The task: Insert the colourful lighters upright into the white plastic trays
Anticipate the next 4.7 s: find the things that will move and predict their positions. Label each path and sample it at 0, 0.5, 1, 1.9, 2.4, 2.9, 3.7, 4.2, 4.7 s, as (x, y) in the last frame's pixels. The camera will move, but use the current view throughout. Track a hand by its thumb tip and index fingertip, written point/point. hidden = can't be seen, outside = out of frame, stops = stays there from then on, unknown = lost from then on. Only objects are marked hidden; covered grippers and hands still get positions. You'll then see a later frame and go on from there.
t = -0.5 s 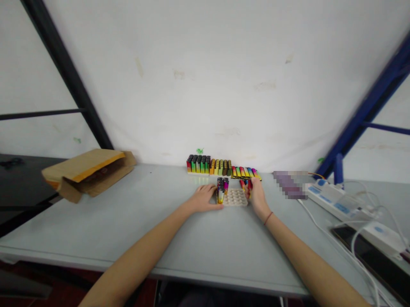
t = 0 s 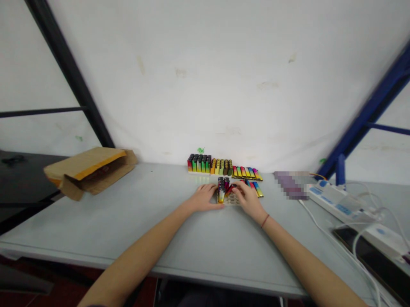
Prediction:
blue and yellow lighter: (258, 188) (258, 188) (258, 186) (267, 178) (268, 181) (270, 183) (257, 184) (229, 193) (227, 193)
right hand: (233, 189)/(230, 187) (234, 190)/(227, 183) (259, 187)/(259, 187) (262, 175)/(260, 179) unknown

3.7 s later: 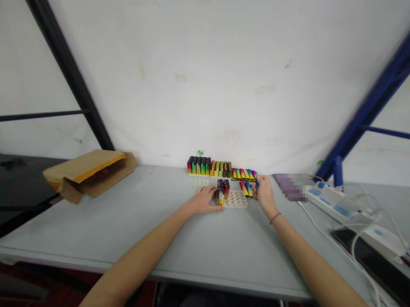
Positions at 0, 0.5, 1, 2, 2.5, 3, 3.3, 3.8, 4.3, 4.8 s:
blue and yellow lighter: (256, 186) (228, 195) (227, 195) (227, 195) (227, 195) (227, 195) (227, 195) (227, 195) (227, 195) hidden
pink-red and yellow lighter: (254, 190) (254, 190) (256, 187) (258, 182) (258, 185) (259, 188) (261, 188) (263, 187) (255, 190) (229, 199)
right hand: (258, 176)/(256, 182) (232, 191)/(230, 188) (244, 188)/(241, 186) (255, 181)/(253, 181) unknown

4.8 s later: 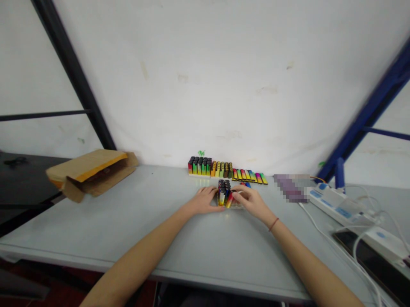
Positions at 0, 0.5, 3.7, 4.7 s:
blue and yellow lighter: (248, 185) hidden hidden (234, 187)

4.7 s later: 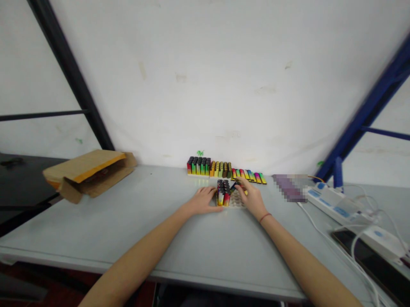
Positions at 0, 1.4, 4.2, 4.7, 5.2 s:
red and yellow lighter: hidden (250, 192) (253, 186) (233, 189) (232, 188)
right hand: (237, 187)/(234, 180) (252, 194)/(248, 193) (255, 180)/(252, 183) (235, 190)/(233, 186) (241, 187)/(233, 179)

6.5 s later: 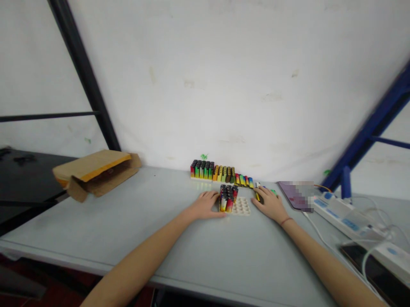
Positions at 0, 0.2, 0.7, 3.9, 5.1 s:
green and yellow lighter: hidden hidden hidden (254, 190) (237, 198)
right hand: (253, 198)/(254, 190) (252, 203)/(252, 194) (253, 206)/(251, 203) (255, 183)/(250, 185) (241, 192)/(237, 191)

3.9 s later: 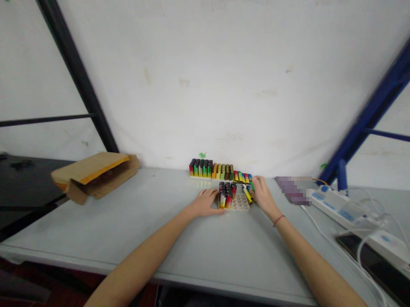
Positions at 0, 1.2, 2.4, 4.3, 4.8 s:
green and yellow lighter: (253, 186) (236, 195) stops
right hand: (253, 179)/(249, 182) (240, 189)/(236, 188) (262, 195)/(263, 197) unknown

